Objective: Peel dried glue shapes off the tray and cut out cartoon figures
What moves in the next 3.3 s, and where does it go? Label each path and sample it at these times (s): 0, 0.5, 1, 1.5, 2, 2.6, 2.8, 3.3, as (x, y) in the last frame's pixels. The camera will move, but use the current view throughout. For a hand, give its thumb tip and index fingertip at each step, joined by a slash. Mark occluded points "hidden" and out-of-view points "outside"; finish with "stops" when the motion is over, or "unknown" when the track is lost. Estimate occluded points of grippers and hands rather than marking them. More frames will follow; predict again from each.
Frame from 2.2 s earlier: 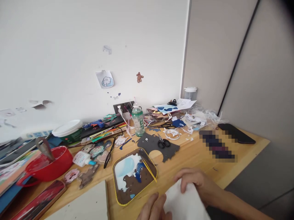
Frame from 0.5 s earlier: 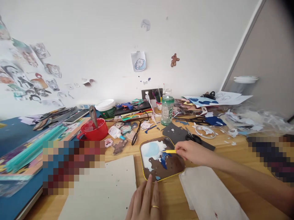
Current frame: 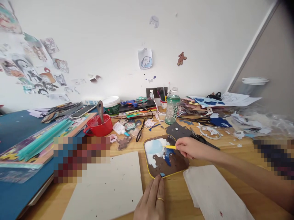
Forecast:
yellow tweezers: (172, 147) (167, 147) (166, 141) (169, 147) (169, 147) (168, 147) (166, 146) hidden
right hand: (177, 148)/(178, 152) (169, 148)/(176, 153) (168, 143)/(170, 146) (171, 147)/(178, 152) (170, 147)/(178, 150) (169, 146)/(174, 150) (165, 145)/(169, 149) (169, 144)/(167, 147)

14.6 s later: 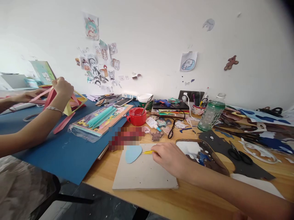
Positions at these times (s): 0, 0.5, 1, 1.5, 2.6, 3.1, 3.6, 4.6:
yellow tweezers: (149, 153) (162, 154) (225, 157) (209, 153) (204, 152) (198, 152) (206, 150) (204, 147)
right hand: (157, 152)/(158, 159) (171, 152)/(171, 157) (234, 153)/(232, 161) (217, 155)/(216, 158) (218, 157)/(209, 156) (209, 155)/(202, 153) (210, 149)/(215, 158) (209, 147)/(213, 155)

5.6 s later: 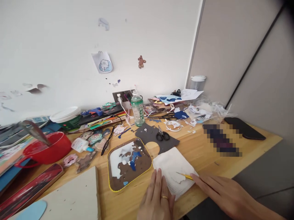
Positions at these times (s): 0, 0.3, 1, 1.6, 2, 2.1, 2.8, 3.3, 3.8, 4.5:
yellow tweezers: (189, 177) (189, 179) (193, 168) (205, 159) (207, 176) (205, 176) (203, 174) (202, 163) (201, 178) hidden
white figure cutout: (175, 176) (177, 177) (180, 169) (183, 170) (186, 174) (186, 174) (186, 173) (184, 156) (186, 177) hidden
left hand: (168, 193)/(164, 177) (169, 186)/(164, 170) (170, 188)/(164, 172) stops
right hand: (212, 190)/(191, 179) (216, 189)/(193, 181) (194, 166)/(208, 180) (212, 160)/(207, 164) (207, 177)/(219, 195) (204, 176)/(216, 192) (203, 172)/(205, 183) (203, 161)/(214, 174) (232, 190)/(208, 181) unknown

